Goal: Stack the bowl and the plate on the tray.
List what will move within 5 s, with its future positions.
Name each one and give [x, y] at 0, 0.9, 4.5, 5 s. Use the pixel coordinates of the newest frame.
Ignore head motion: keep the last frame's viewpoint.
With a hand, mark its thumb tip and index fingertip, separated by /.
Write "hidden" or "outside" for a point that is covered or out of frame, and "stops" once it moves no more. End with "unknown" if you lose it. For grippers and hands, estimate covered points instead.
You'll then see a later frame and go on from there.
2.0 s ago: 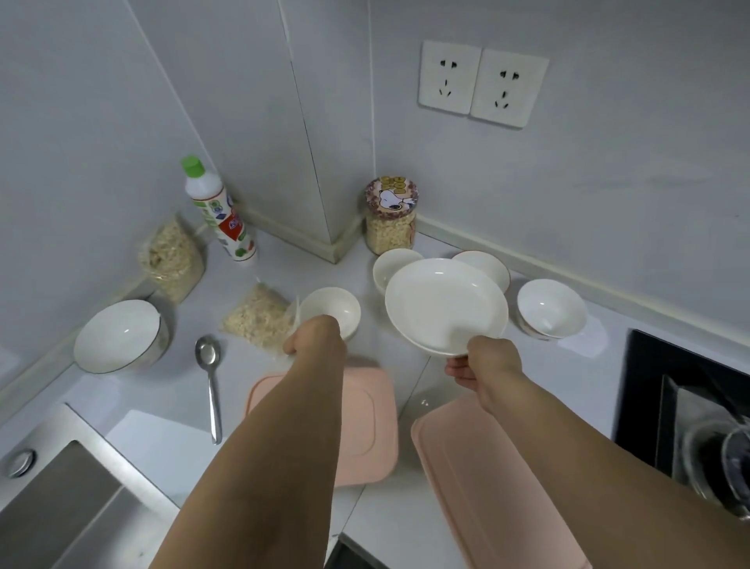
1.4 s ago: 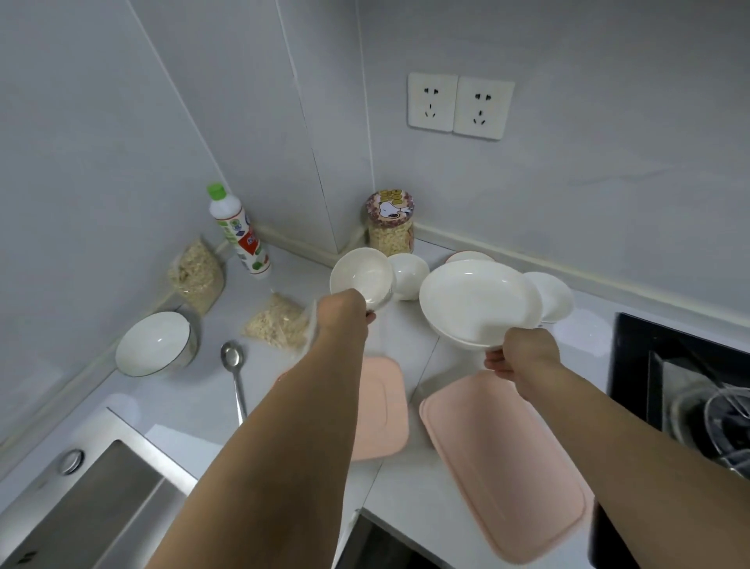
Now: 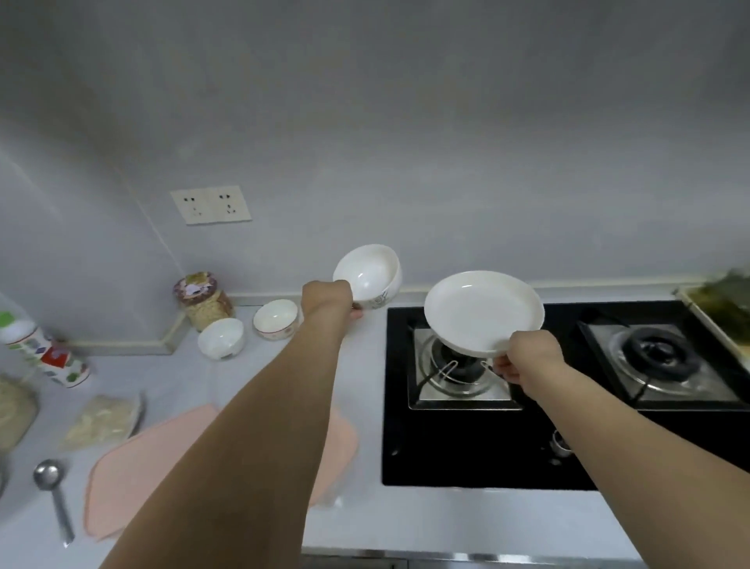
white plate: [484, 312] outside outside outside
white bowl with gray pattern: [368, 277] outside outside outside
left hand: [341, 294]/[344, 290] outside outside outside
right hand: [514, 354]/[503, 348] outside unknown

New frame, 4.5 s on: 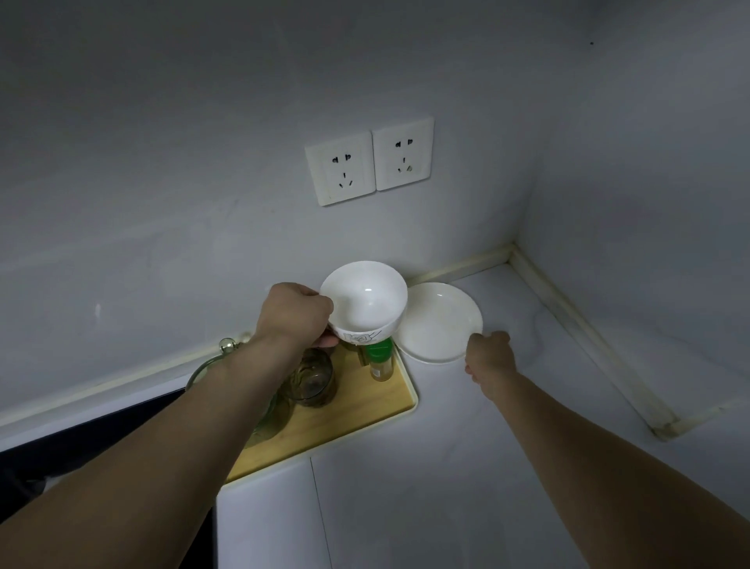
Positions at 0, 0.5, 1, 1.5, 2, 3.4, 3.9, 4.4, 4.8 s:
white bowl with gray pattern: [363, 302] [437, 293] [443, 310] [439, 312] [431, 317] hidden hidden hidden hidden
left hand: [324, 306]/[331, 307] [399, 288]/[405, 292] [410, 301]/[414, 307] [415, 300]/[419, 306] [385, 281]/[379, 247] unknown

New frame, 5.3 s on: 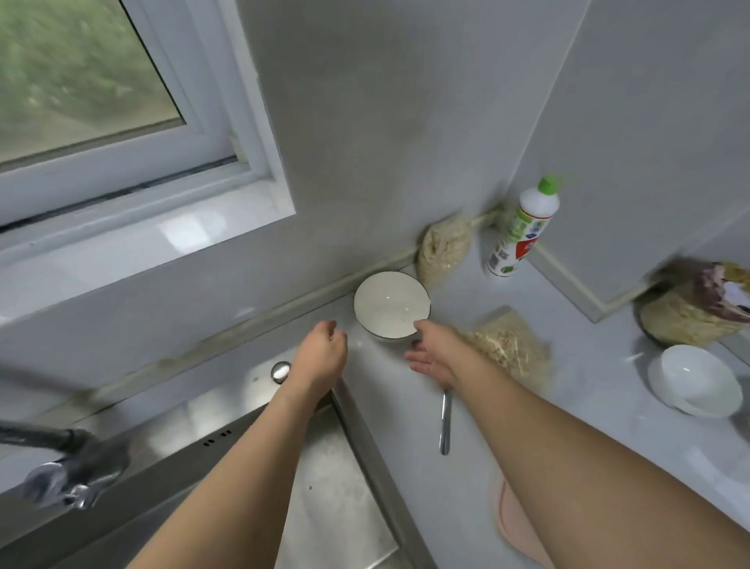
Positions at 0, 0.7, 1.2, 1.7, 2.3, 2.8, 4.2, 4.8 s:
large dark-rimmed bowl: [391, 306] [483, 310] outside outside outside outside hidden hidden
left hand: [339, 328]/[331, 318] [389, 317]/[389, 332] [680, 411]/[689, 420] [671, 383]/[643, 378] outside outside unknown
right hand: [413, 324]/[414, 330] [507, 348]/[496, 334] outside outside outside outside unknown

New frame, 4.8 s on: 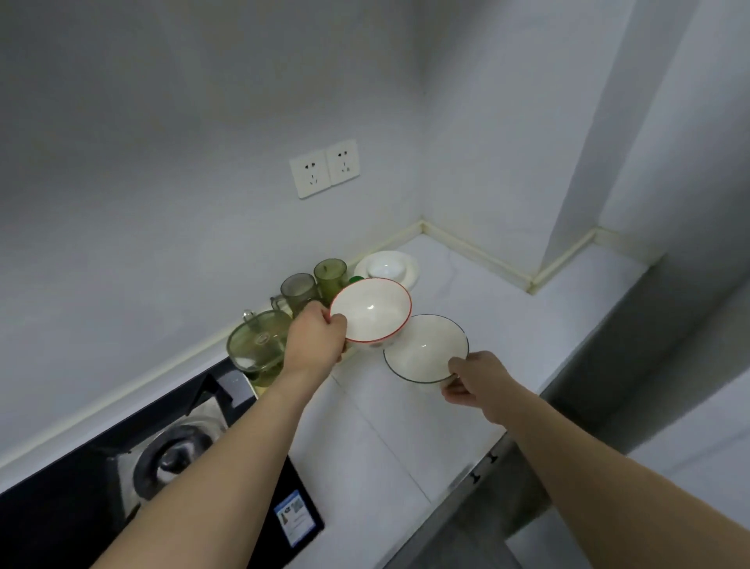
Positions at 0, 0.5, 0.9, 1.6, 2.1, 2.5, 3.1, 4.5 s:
white bowl with gray pattern: [386, 267] [386, 267] [386, 267] [386, 267] [386, 267] [387, 267] [354, 236] [387, 262]
large dark-rimmed bowl: [425, 348] [438, 286] [448, 262] [452, 262] [433, 261] [430, 257] [397, 250] [391, 265]
red-rimmed bowl: [370, 311] [431, 255] [445, 250] [451, 259] [434, 254] [430, 252] [397, 246] [390, 262]
left hand: [334, 320]/[334, 327] [399, 265]/[396, 267] [417, 252]/[414, 256] [425, 256]/[415, 261] [390, 242]/[385, 253] [370, 258]/[369, 259] [335, 220]/[333, 221] [364, 253]/[360, 249]
right hand: [450, 371]/[449, 370] [463, 294]/[453, 290] [463, 272]/[460, 268] [471, 266]/[467, 270] [455, 266]/[450, 268] [448, 265]/[446, 266] [413, 258]/[411, 260] [409, 252]/[409, 261]

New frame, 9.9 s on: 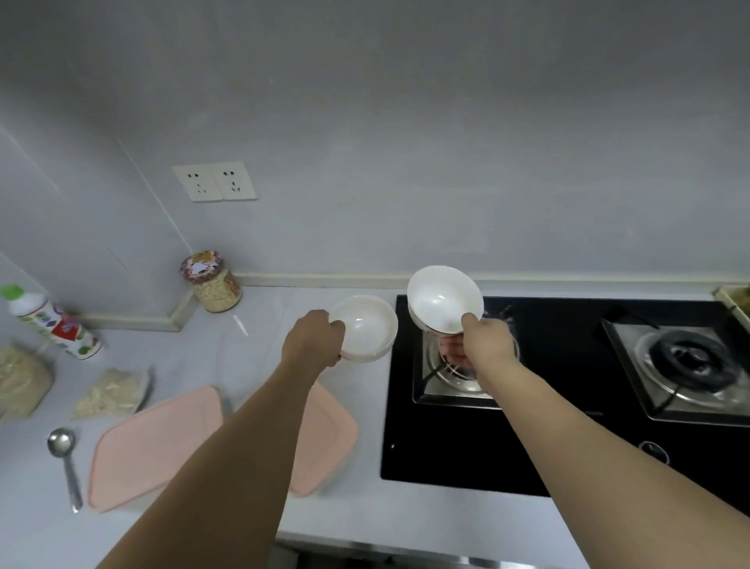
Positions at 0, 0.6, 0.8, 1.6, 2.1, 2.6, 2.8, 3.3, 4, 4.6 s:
bowl with red floral pattern: [444, 300] [600, 331] [686, 345] outside outside outside outside outside outside outside
small white bowl: [363, 327] [489, 347] [549, 351] outside outside outside outside outside outside outside
left hand: [332, 328]/[334, 334] [467, 342]/[461, 346] [536, 343]/[522, 345] outside outside outside outside outside outside outside
right hand: [465, 324]/[454, 330] [637, 363]/[617, 365] [741, 381]/[714, 381] outside outside outside outside outside outside outside

